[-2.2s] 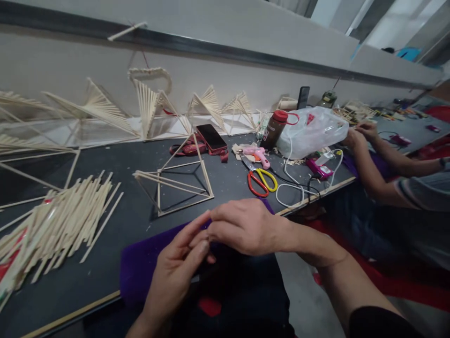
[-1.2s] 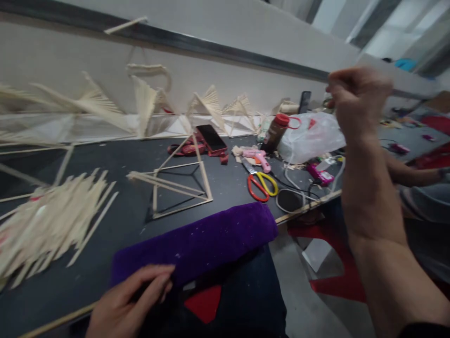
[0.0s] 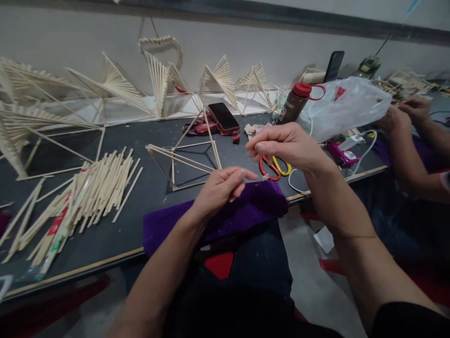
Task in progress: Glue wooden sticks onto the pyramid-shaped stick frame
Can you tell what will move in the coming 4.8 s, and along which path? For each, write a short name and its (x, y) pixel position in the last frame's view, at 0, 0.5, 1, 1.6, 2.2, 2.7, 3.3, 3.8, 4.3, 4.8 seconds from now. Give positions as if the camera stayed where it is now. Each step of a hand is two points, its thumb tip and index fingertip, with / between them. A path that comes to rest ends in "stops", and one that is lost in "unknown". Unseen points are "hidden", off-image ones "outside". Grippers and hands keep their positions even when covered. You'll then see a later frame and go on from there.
small whitish scrap of dried glue: hidden (258, 189) (236, 194) (201, 198) (181, 214) (180, 215) (196, 207) (199, 210) (203, 213) (207, 216)
left hand: (248, 173)/(254, 180) (221, 195)/(229, 199) (225, 199)/(231, 189) (204, 201)/(203, 201) (183, 216)/(183, 215) (182, 217)/(183, 216) (202, 207)/(204, 210) (195, 204)/(199, 200) (142, 242)/(137, 245) (211, 216)/(205, 205)
right hand: (255, 148)/(248, 150) (271, 177)/(267, 172) (242, 192)/(240, 192) (239, 185)/(235, 180) (209, 210)/(210, 208) (197, 218)/(200, 219) (201, 208)/(197, 209) (202, 214)/(188, 209) (232, 204)/(232, 208) (210, 223)/(204, 203)

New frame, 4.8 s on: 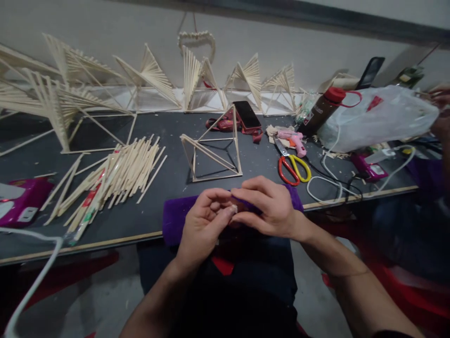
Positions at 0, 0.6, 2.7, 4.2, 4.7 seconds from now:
left hand: (235, 210)/(231, 198) (230, 204)/(236, 182) (189, 215)/(189, 205) (185, 146)/(180, 134) (184, 144)/(180, 135)
right hand: (236, 216)/(231, 196) (244, 203)/(234, 200) (325, 117)/(317, 117) (203, 151)/(194, 152) (204, 151)/(195, 152)

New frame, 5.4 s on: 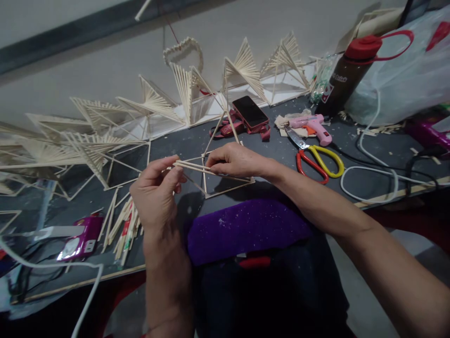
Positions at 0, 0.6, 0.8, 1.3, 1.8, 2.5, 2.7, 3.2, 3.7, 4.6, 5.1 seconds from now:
left hand: (183, 166)/(176, 158) (184, 166)/(177, 157) (184, 165)/(177, 157) (183, 165)/(176, 158) (183, 166)/(177, 158) (183, 165)/(177, 158) (183, 165)/(177, 157) (182, 167)/(178, 158) (183, 169)/(175, 156) (208, 194)/(208, 198) (208, 194)/(209, 197)
right hand: (215, 170)/(209, 174) (216, 171)/(210, 175) (218, 171)/(212, 174) (221, 171)/(216, 175) (221, 172)/(216, 176) (227, 173)/(221, 176) (227, 173)/(221, 177) (255, 155)/(254, 159) (241, 147)/(238, 143) (241, 144)/(241, 141) (242, 144)/(242, 142)

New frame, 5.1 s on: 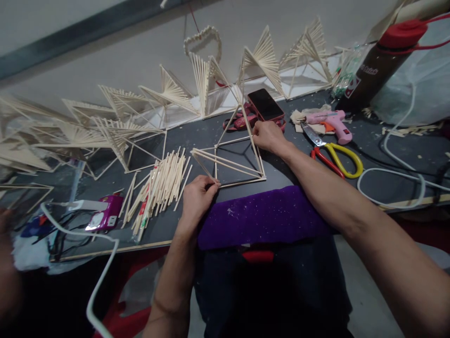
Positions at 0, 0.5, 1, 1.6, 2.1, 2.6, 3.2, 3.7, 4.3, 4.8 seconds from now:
pyramid-shaped wooden stick frame: (234, 152) (234, 152) (233, 153) (229, 152) (225, 144) (233, 144) stops
left hand: (218, 183)/(219, 186) (217, 183)/(218, 185) (217, 184)/(218, 187) (213, 183)/(214, 186) (204, 165)/(202, 165) unknown
right hand: (255, 137)/(254, 135) (257, 134)/(254, 132) (258, 132)/(255, 131) (260, 130)/(256, 129) (261, 136)/(261, 137) (265, 148)/(268, 148) (268, 157)/(270, 155) (265, 147)/(272, 146) (245, 177)/(250, 175) (239, 180)/(241, 178)

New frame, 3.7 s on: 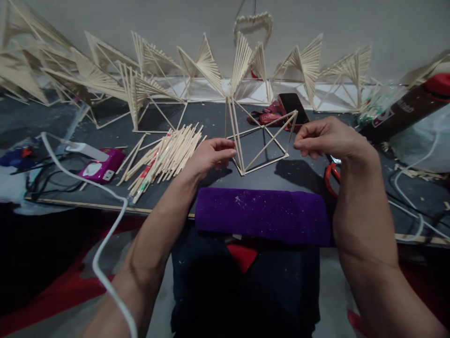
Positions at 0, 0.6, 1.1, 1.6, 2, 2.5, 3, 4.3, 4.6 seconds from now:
left hand: (236, 154)/(236, 148) (246, 166)/(244, 163) (249, 165)/(246, 163) (248, 168)/(245, 162) (249, 167)/(249, 166) (249, 166)/(250, 165) (249, 164)/(249, 166) stops
right hand: (293, 147)/(299, 148) (261, 170)/(266, 170) (253, 171)/(255, 170) (252, 167)/(255, 167) (252, 167)/(255, 168) (253, 167)/(255, 168) (253, 168)/(254, 168) (359, 169)/(356, 170) (358, 157)/(358, 156)

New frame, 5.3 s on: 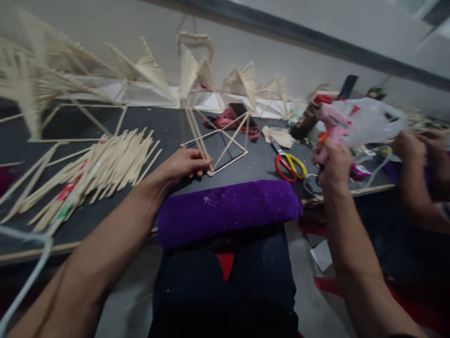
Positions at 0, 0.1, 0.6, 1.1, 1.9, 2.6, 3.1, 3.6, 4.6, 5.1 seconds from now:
pink hot glue gun: (333, 125) (321, 142) (248, 176) (241, 172) (239, 172) (240, 171) (236, 179) (232, 185) (237, 178) (236, 178)
right hand: (320, 143)/(317, 141) (307, 160)/(305, 155) (247, 187)/(248, 189) (242, 184)/(243, 186) (241, 184)/(247, 190) (241, 184)/(246, 188) (239, 191)/(243, 192) (237, 194)/(232, 181) (240, 190)/(243, 190) (239, 190)/(243, 190)

